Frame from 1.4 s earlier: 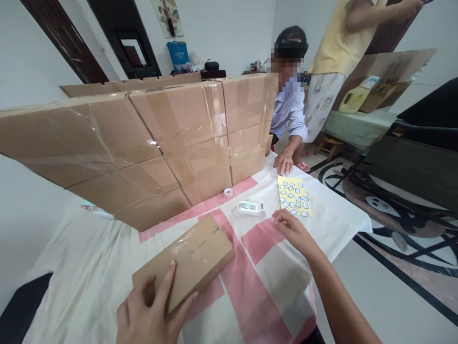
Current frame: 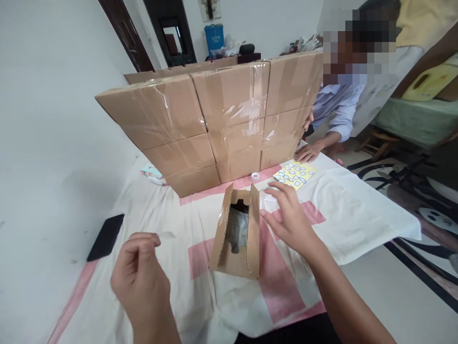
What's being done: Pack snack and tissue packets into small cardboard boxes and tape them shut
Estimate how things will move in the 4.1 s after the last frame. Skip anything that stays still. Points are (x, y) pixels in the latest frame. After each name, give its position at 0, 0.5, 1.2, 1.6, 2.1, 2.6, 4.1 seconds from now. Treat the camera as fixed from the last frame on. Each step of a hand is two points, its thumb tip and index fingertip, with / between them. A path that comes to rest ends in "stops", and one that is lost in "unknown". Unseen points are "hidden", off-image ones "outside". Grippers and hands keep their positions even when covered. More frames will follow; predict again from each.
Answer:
small brown cardboard box: (237, 234) (244, 235) (251, 233) (251, 230) (257, 228) (254, 230) (254, 232)
strip of clear tape: (165, 236) (235, 225) (239, 217) (239, 217) (247, 222) (241, 215) (243, 217)
left hand: (154, 238)/(159, 250) (233, 227)/(226, 231) (239, 220)/(231, 226) (234, 214)/(230, 223) (237, 209)/(232, 224) (242, 210)/(236, 219) (247, 212)/(229, 200)
right hand: (258, 213)/(258, 196) (246, 220)/(233, 217) (253, 218)/(237, 203) (255, 220)/(242, 218) (260, 217)/(251, 197) (257, 218)/(243, 210) (289, 169)/(285, 171)

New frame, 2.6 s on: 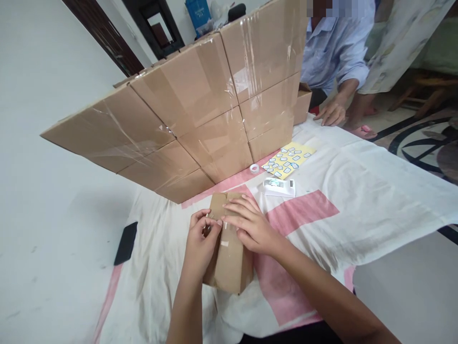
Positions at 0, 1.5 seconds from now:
left hand: (220, 220)/(217, 228) (228, 220)/(213, 206)
right hand: (239, 226)/(220, 220) (285, 157)/(282, 159)

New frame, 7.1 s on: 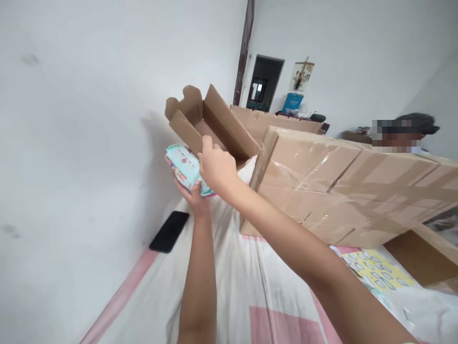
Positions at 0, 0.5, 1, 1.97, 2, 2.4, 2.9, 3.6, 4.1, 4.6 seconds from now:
longer brown cardboard box: (213, 129) (341, 250) hidden outside outside outside outside outside outside outside
pink and teal tissue packet: (188, 169) outside hidden outside outside outside outside hidden hidden hidden
left hand: (198, 182)/(175, 173) outside/(269, 340) unknown
right hand: (204, 157)/(204, 143) (375, 302)/(365, 275) outside outside outside outside outside (419, 300)/(410, 311) (388, 299)/(409, 317) (396, 278)/(414, 309)

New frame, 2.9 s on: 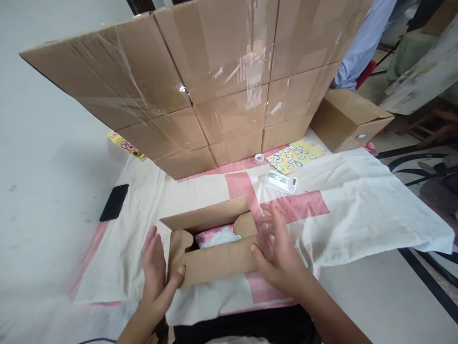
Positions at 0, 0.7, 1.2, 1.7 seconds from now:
left hand: (180, 261)/(158, 237) (216, 277)/(214, 240) (214, 270)/(218, 241) (212, 269)/(217, 242)
right hand: (255, 244)/(263, 206) (296, 165)/(292, 176) (283, 175)/(292, 180) (286, 156)/(297, 173)

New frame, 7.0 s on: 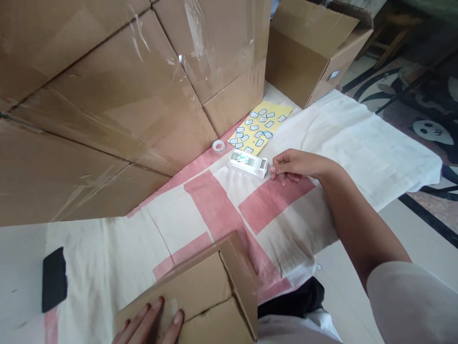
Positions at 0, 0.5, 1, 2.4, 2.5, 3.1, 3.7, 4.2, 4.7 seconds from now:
longer brown cardboard box: hidden hidden (191, 312) (184, 280) (185, 282) (195, 277) stops
right hand: (266, 174)/(278, 177) (263, 172)/(269, 177) (266, 177)/(272, 176) (168, 306)/(198, 294) (169, 298)/(196, 286) (174, 276)/(205, 202) (185, 250)/(220, 200) (149, 269)/(193, 200) (184, 254)/(211, 211)

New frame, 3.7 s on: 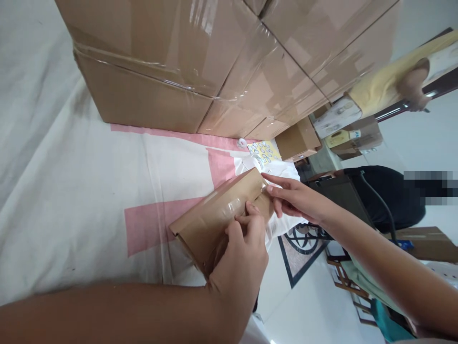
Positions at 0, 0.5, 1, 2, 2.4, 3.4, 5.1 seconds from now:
longer brown cardboard box: (220, 223) (220, 223) (220, 222) (219, 222) (219, 222) (221, 220) (207, 216)
left hand: (249, 240)/(255, 217) (251, 241)/(254, 219) (251, 241)/(256, 217) (250, 241)/(255, 217) (252, 239)/(256, 218) (252, 241)/(254, 216) (239, 304)/(231, 311)
right hand: (265, 187)/(261, 175) (266, 181)/(261, 162) (259, 190)/(251, 178) (252, 189)/(256, 198) (254, 183)/(257, 197) (262, 209)/(261, 203) (267, 163)/(265, 161)

